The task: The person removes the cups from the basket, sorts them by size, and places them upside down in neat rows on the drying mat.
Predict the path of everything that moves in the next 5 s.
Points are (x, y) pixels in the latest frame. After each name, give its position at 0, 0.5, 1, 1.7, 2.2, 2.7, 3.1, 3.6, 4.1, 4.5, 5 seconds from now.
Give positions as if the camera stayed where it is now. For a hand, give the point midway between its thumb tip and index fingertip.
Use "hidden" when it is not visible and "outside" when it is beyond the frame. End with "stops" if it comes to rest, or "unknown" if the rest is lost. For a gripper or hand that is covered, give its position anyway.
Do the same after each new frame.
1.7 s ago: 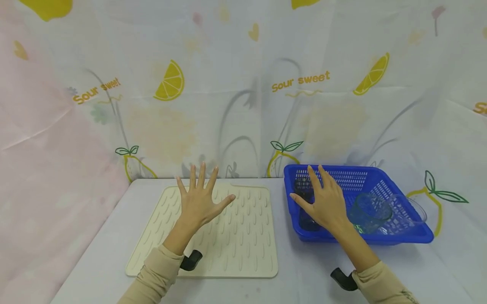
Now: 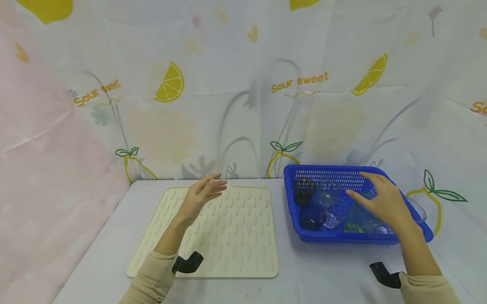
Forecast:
tall green glass: (363, 219) (363, 219) (363, 219) (361, 213) (370, 190) (357, 191) (343, 192) (316, 195) (292, 198) (281, 203) (276, 203)
left hand: (214, 178) (222, 187) (230, 197) (236, 202) (240, 202) (242, 202) (245, 200) (250, 198) (260, 193) (264, 192) (267, 190)
right hand: (351, 184) (358, 191) (359, 200) (359, 205) (373, 175) (356, 176) (338, 178) (310, 180) (282, 185) (270, 190) (266, 187)

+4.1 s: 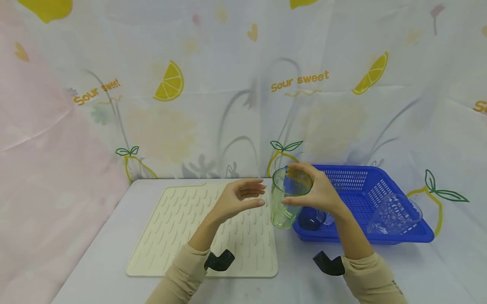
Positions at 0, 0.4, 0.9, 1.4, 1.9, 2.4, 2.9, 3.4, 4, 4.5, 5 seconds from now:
tall green glass: (289, 198) (277, 202) (272, 202) (269, 203) (270, 208) (269, 199) (272, 198) (286, 198) (289, 195) (287, 194) (282, 192)
left hand: (259, 193) (264, 192) (266, 189) (265, 188) (263, 196) (254, 191) (257, 192) (257, 195) (261, 206) (265, 210) (268, 213)
right hand: (282, 184) (270, 190) (266, 186) (270, 179) (270, 182) (295, 187) (280, 213) (296, 206) unknown

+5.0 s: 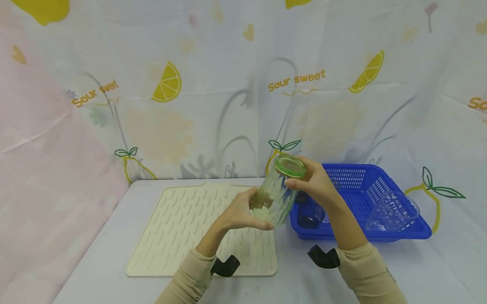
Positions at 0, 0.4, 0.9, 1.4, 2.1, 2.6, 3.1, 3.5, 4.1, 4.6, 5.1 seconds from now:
tall green glass: (279, 191) (276, 189) (272, 183) (260, 180) (238, 176) (220, 173) (193, 179) (184, 185) (185, 191) stops
left hand: (266, 212) (266, 211) (230, 222) (182, 241) (136, 268) stops
right hand: (278, 170) (270, 168) (266, 166) (254, 164) (231, 161) (207, 159) (183, 165) (174, 173) (176, 179) (184, 183) (199, 184)

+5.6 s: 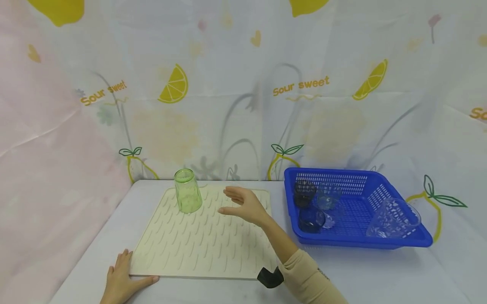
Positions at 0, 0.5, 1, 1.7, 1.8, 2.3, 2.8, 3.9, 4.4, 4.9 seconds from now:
tall clear glass: (393, 220) (393, 220) (393, 220) (393, 220) (393, 220) (393, 220) (393, 220) (389, 218) (396, 207) (381, 204)
left hand: (138, 266) (139, 265) (139, 265) (139, 265) (139, 265) (139, 265) (139, 265) (138, 266) (144, 253) (170, 236)
right hand: (218, 198) (247, 217) (288, 227) (344, 229) (351, 229) (397, 218) (414, 209) (400, 212) (406, 199) (387, 194)

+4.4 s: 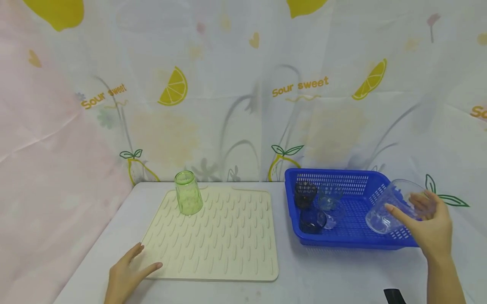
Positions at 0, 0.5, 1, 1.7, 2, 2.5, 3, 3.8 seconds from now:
tall clear glass: (397, 207) (382, 204) (354, 201) (304, 201) (288, 203) (266, 212) (260, 221) (260, 212)
left hand: (145, 255) (170, 238) (206, 218) (241, 205) (250, 203) (260, 203) (262, 206) (260, 199)
right hand: (408, 199) (388, 194) (357, 190) (304, 191) (287, 195) (266, 201) (263, 202) (251, 236)

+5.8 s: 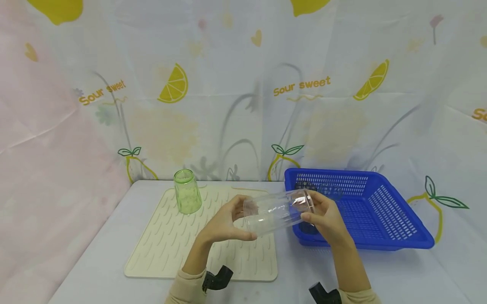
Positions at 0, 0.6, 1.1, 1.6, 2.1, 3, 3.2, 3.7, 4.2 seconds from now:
tall clear glass: (277, 212) (277, 213) (273, 210) (269, 210) (264, 207) (251, 198) (246, 197) (238, 193) (230, 186)
left hand: (252, 219) (262, 231) (266, 230) (262, 226) (228, 234) (145, 264) (139, 271) (136, 269) (136, 268)
right hand: (296, 204) (286, 193) (273, 190) (265, 191) (259, 188) (244, 182) (240, 181) (231, 176) (220, 172)

